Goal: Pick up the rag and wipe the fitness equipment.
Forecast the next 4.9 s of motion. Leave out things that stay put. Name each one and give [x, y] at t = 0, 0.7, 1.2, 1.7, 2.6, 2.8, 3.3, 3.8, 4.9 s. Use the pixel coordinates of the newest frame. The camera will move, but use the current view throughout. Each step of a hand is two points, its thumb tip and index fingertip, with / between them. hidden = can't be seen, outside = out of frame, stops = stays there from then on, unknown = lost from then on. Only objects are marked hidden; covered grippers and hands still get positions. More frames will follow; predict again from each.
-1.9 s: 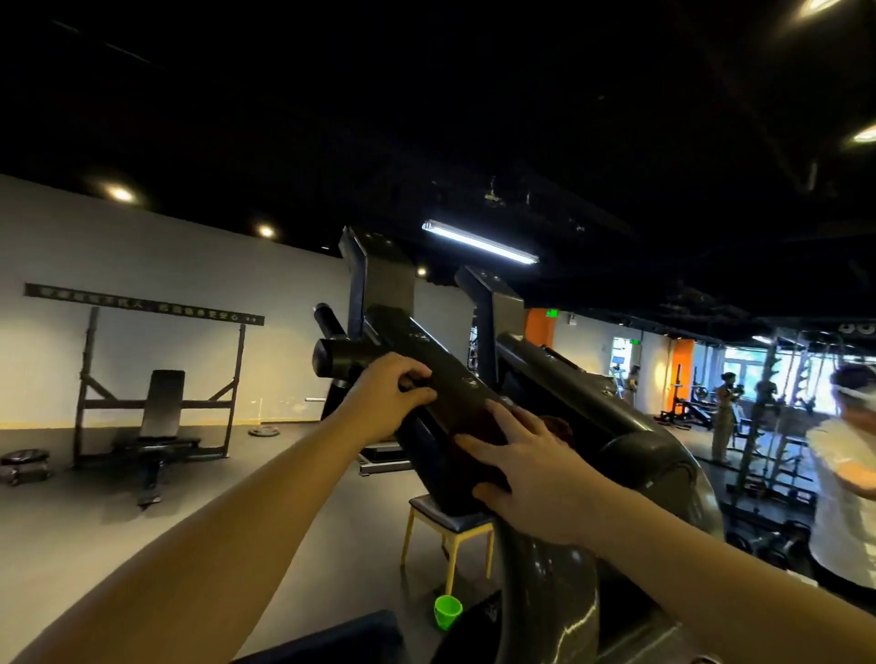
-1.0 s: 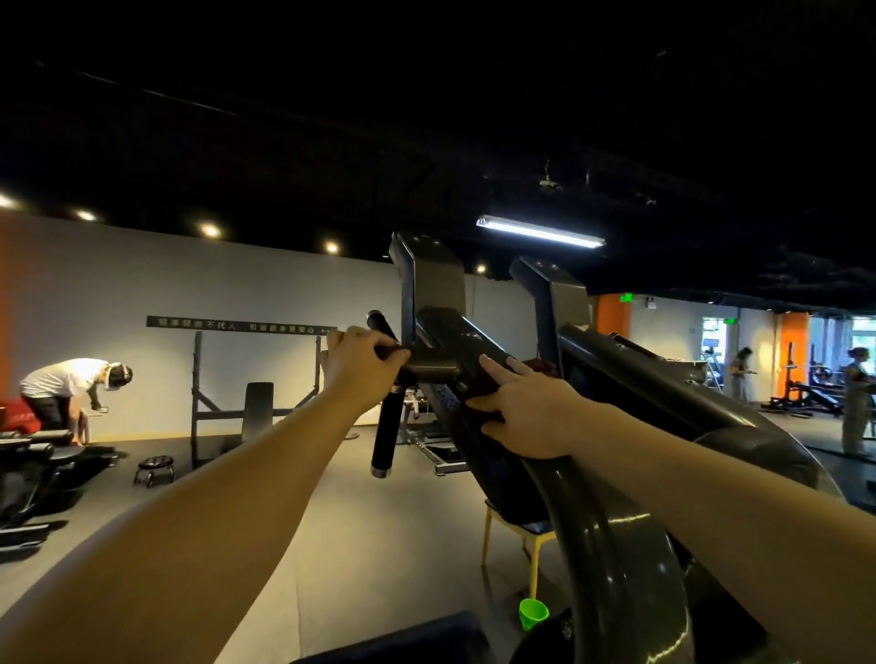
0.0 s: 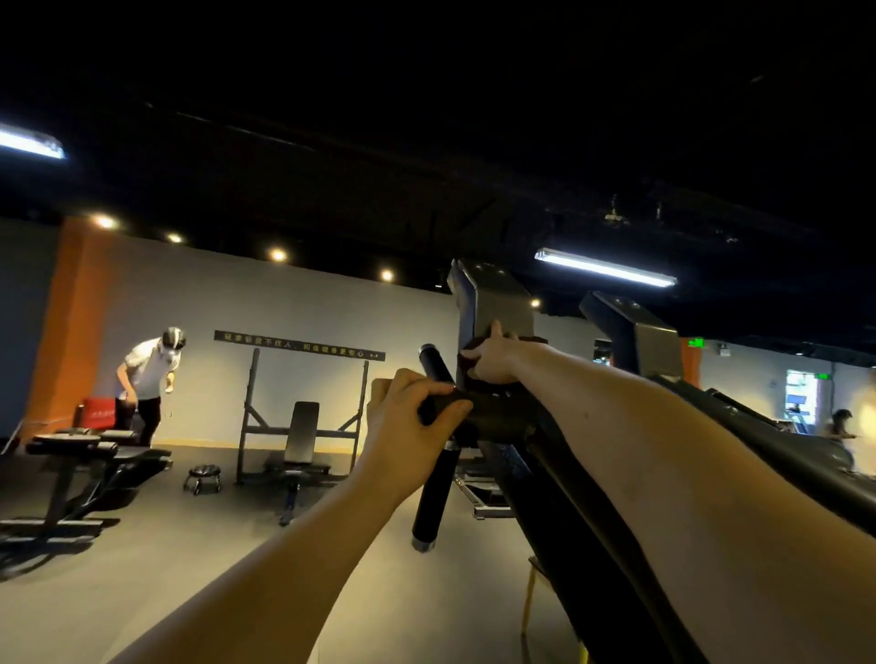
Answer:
dark red rag: [490, 350] [559, 436] [551, 398] [492, 361] [559, 437] [585, 485] outside outside outside
left hand: [459, 402]/[453, 386] [455, 400]/[450, 387] [454, 406]/[448, 391] [458, 404]/[453, 393] [484, 446]/[459, 397] [512, 453]/[481, 407] [647, 561]/[595, 479] outside/[678, 639] outside
right hand: [473, 377]/[467, 345] [550, 447]/[526, 404] [534, 396]/[535, 402] [497, 362]/[501, 369] [551, 457]/[555, 412] [577, 523]/[575, 427] outside/[790, 663] outside outside

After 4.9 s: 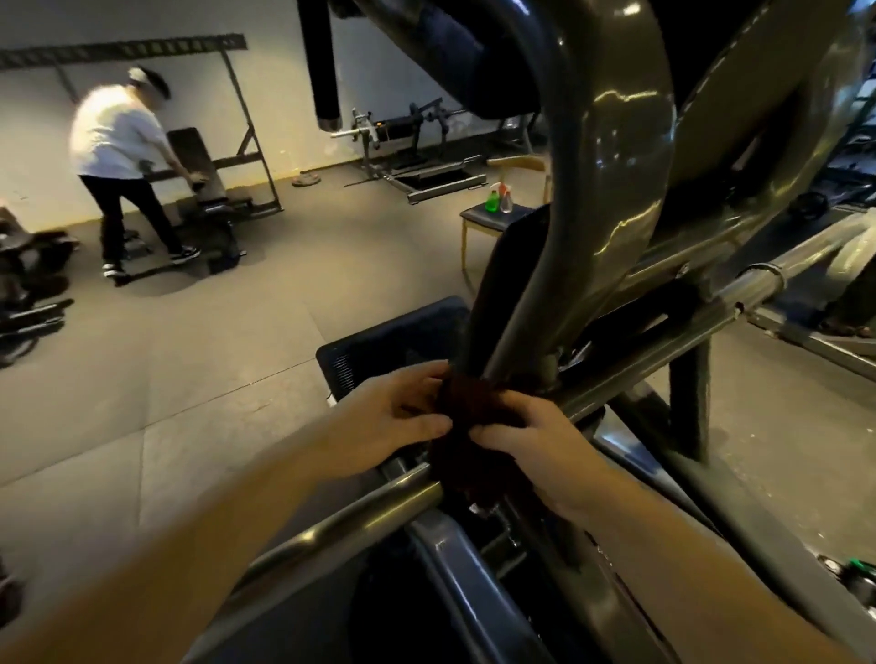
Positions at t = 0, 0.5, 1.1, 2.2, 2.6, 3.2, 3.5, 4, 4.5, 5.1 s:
dark red rag: [474, 435] [388, 458] [429, 487] [331, 591] outside outside outside outside outside outside
left hand: [443, 422]/[462, 368] [371, 426]/[370, 417] [421, 468]/[432, 431] [275, 633]/[317, 544] outside outside outside outside outside outside
right hand: [473, 431]/[459, 408] [445, 420]/[447, 398] [450, 444]/[430, 426] [359, 571]/[368, 538] outside outside outside outside outside outside

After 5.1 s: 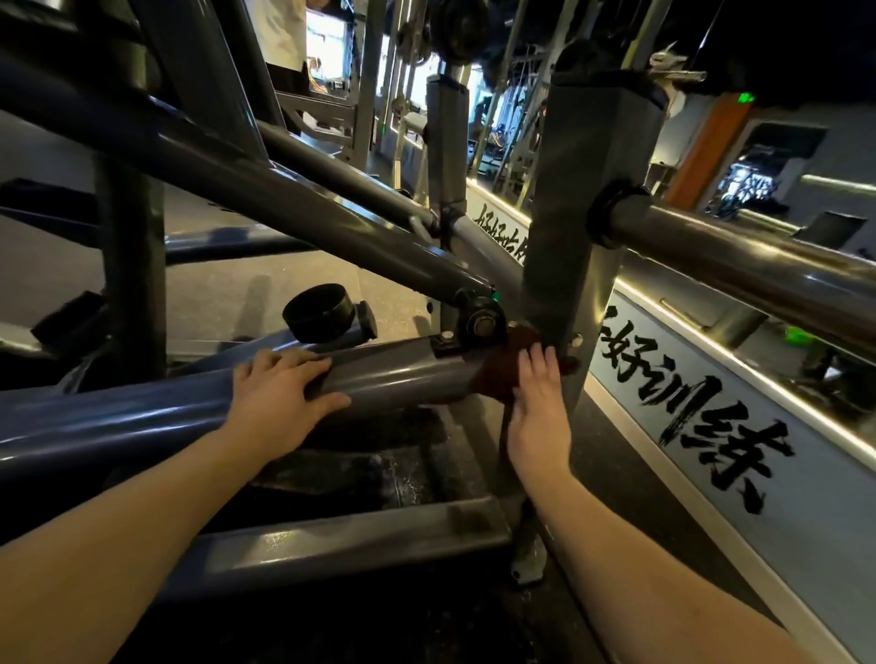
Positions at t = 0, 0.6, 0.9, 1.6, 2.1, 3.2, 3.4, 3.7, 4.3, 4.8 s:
dark red rag: [517, 364] [505, 362] [434, 375] [407, 341] [372, 353] [320, 241] [395, 271] [291, 228] [220, 265] outside
left hand: [346, 391]/[332, 352] [341, 392]/[330, 353] [341, 392]/[331, 352] [254, 407]/[237, 364] [253, 409]/[235, 364] [245, 187]/[206, 145] [248, 183]/[208, 141] [237, 180]/[208, 147] [212, 242]/[209, 240] outside
right hand: [514, 395]/[522, 348] [477, 366]/[510, 343] [399, 381]/[423, 347] [345, 345]/[353, 342] [337, 361]/[342, 353] [329, 233]/[346, 244] [398, 257]/[411, 271] [299, 217]/[315, 231] [229, 243]/[203, 227] [297, 215]/[314, 175]

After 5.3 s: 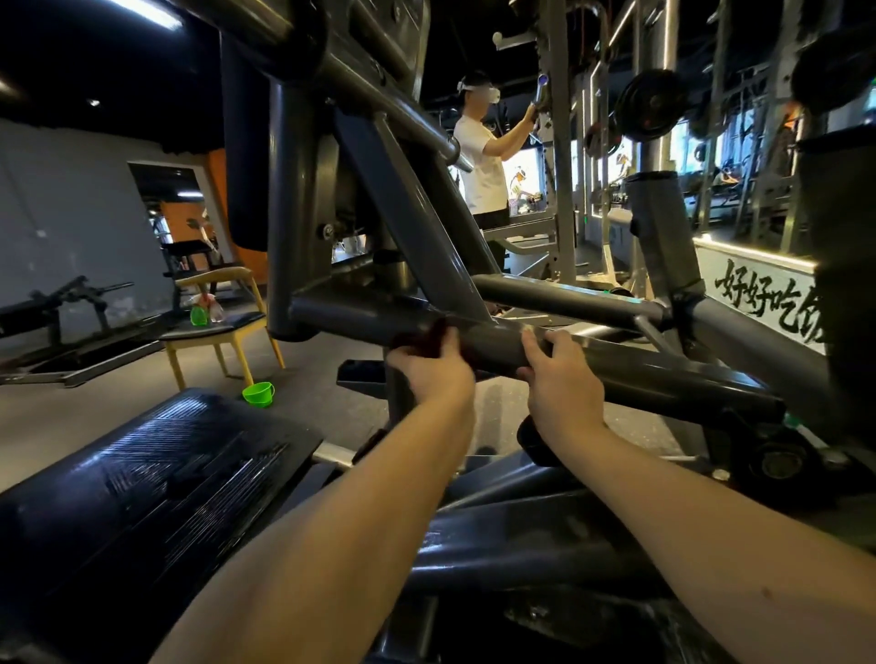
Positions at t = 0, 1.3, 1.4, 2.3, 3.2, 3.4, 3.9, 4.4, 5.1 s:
dark red rag: [427, 342] [535, 458] [565, 486] [659, 531] [579, 503] [566, 499] [715, 539] [577, 572] [479, 514]
left hand: [454, 334]/[408, 340] [540, 428]/[529, 422] [562, 446]/[561, 445] [561, 565]/[558, 517] [521, 562]/[495, 512] [521, 560]/[494, 508] [518, 562]/[493, 508] [422, 574]/[424, 555] [365, 585]/[344, 548]
right hand: [526, 370]/[532, 326] [558, 436]/[542, 450] [571, 469]/[557, 484] [645, 567]/[642, 513] [587, 475]/[604, 478] [526, 499]/[525, 487] [699, 578]/[708, 510] [547, 601]/[569, 543] [440, 538]/[458, 536]

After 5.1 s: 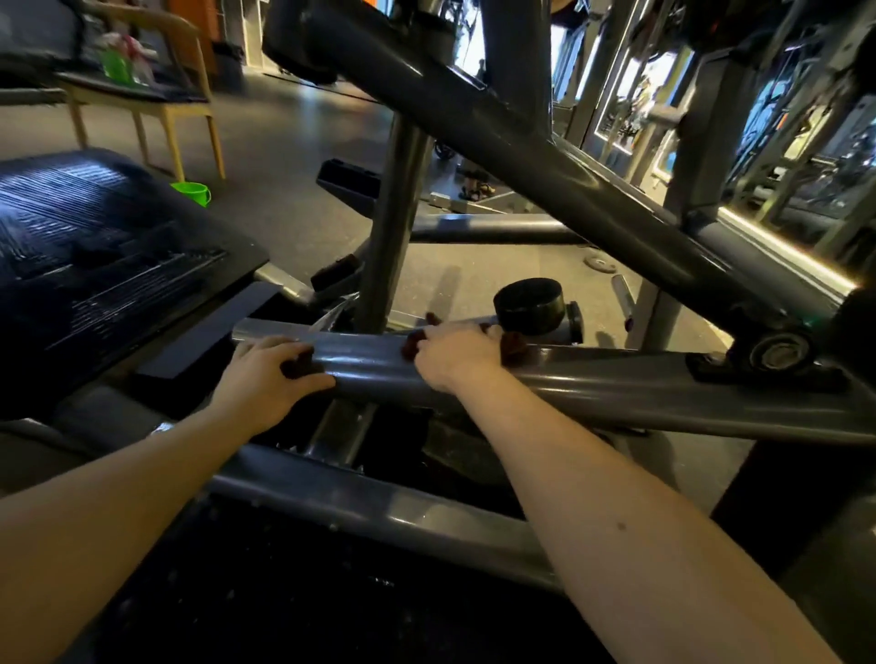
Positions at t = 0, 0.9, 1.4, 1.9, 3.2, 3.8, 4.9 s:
dark red rag: [463, 344] [381, 345] [423, 364] [354, 360] [370, 376] [360, 369] [294, 340]
left hand: [330, 378]/[308, 343] [308, 379]/[303, 342] [281, 373]/[287, 342] [259, 371]/[259, 347] [232, 368]/[238, 357] [221, 401]/[223, 373] [214, 400]/[213, 383]
right hand: [418, 355]/[433, 359] [347, 375]/[333, 331] [423, 405]/[383, 367] [344, 403]/[319, 358] [338, 377]/[380, 355] [327, 365]/[364, 344] [270, 353]/[281, 326]

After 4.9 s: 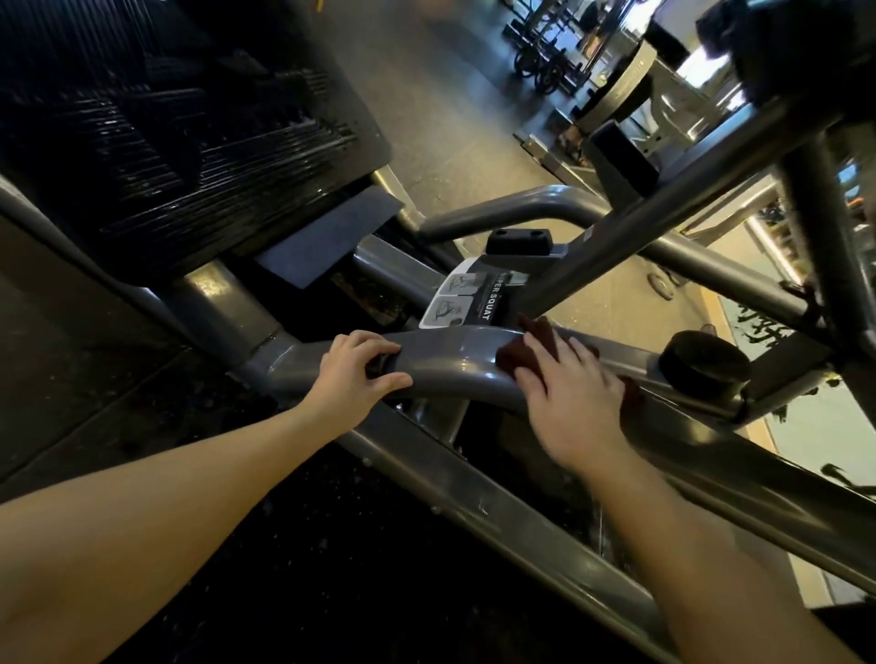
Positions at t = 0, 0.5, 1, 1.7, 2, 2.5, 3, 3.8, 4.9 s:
dark red rag: [550, 359] [466, 356] [448, 361] [463, 381] [448, 327] [510, 344] [406, 321] [356, 365] [391, 325]
left hand: [410, 374]/[399, 345] [403, 356]/[412, 365] [456, 379]/[434, 322] [475, 376]/[473, 355] [460, 311]/[459, 297] [524, 343]/[523, 327] [412, 318]/[411, 329] [359, 402]/[345, 349] [398, 335]/[393, 340]
right hand: [521, 364]/[528, 328] [444, 362]/[432, 328] [478, 337]/[473, 315] [503, 344]/[492, 332] [541, 360]/[543, 334] [520, 385]/[545, 352] [520, 387]/[539, 356] [496, 393]/[505, 360] [429, 385]/[446, 349]

